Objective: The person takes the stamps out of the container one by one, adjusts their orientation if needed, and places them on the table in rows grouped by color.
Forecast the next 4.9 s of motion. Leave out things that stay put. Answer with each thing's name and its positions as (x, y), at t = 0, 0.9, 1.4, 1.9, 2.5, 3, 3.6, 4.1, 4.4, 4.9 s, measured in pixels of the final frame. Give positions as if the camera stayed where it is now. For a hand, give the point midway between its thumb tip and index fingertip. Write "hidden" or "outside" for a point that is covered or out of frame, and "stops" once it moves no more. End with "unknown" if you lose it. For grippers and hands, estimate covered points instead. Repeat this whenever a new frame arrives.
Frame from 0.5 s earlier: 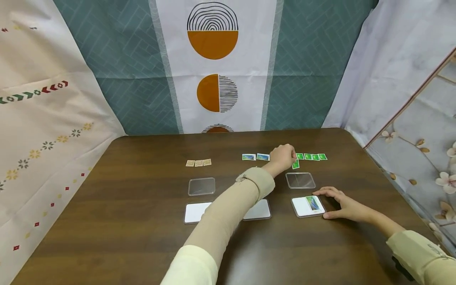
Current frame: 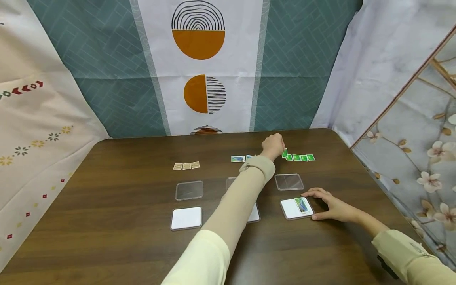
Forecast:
left hand: (280, 149) (279, 151) (278, 154) (278, 160) (291, 173) (291, 188) (294, 202) stops

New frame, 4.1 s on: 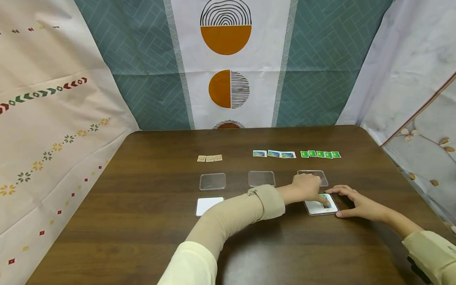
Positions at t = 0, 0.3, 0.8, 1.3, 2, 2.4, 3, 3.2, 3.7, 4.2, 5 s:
blue landscape postage stamp: (326, 201) (325, 202) (324, 202) (323, 201) (321, 201) (318, 198) (307, 179) (299, 170) (275, 156) (253, 144) (247, 151)
left hand: (320, 202) (321, 202) (321, 200) (314, 194) (315, 196) (309, 195) (298, 178) (291, 171) (267, 158) (247, 148) (240, 155)

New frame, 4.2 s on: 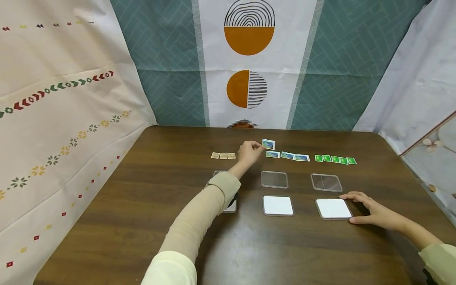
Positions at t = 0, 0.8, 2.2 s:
blue landscape postage stamp: (269, 144) (261, 151) (261, 154)
left hand: (262, 147) (254, 155) (254, 155)

